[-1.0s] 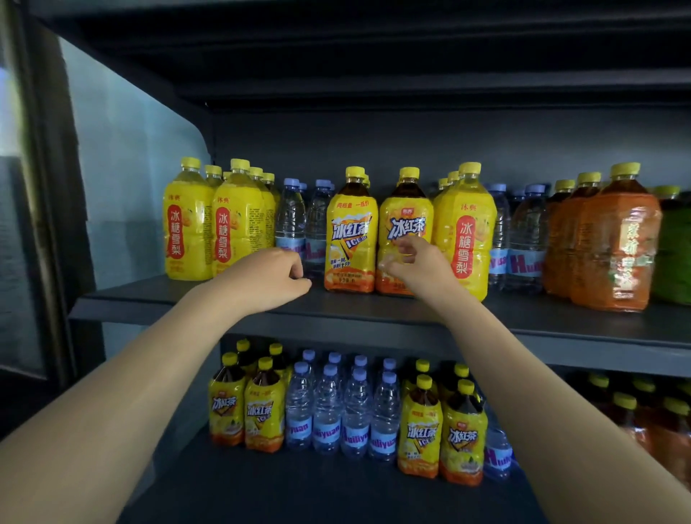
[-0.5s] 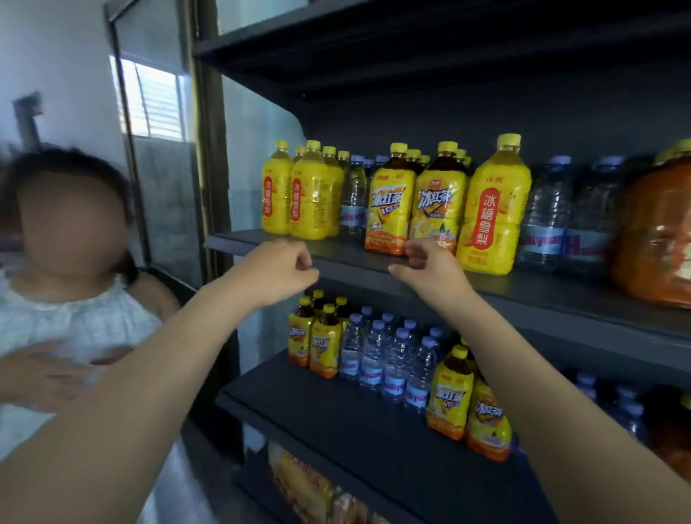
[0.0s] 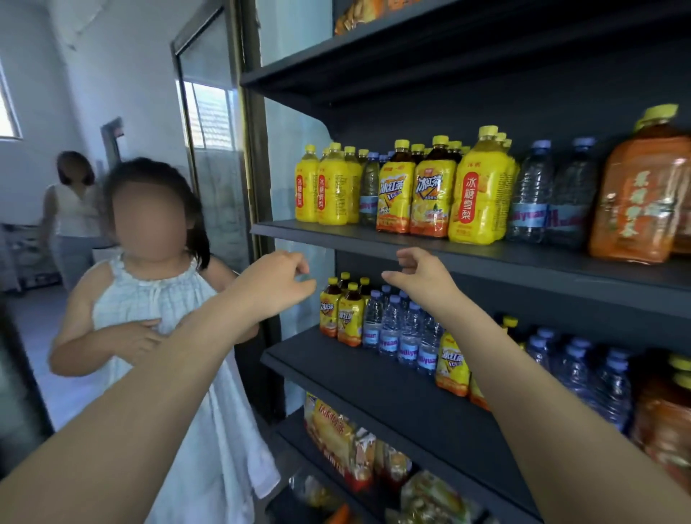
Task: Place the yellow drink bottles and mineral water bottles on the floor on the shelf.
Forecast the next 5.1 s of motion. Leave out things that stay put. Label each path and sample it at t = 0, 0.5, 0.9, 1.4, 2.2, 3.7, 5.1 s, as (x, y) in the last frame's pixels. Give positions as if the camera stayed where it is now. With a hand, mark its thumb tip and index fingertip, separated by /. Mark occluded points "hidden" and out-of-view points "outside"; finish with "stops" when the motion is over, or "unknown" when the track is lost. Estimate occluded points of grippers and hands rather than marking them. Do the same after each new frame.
yellow pear drink bottle with red label: hidden outside outside outside outside outside (261, 487)
left hand: (314, 275)/(309, 268) (308, 369)/(295, 353) (333, 425)/(314, 409) (325, 465)/(307, 453) (255, 492)/(246, 482) outside (224, 474)/(219, 466)
right hand: (381, 268)/(396, 249) (393, 386)/(402, 350) (400, 417)/(397, 379) (376, 453)/(371, 427) (303, 485)/(300, 470) outside (264, 458)/(274, 451)

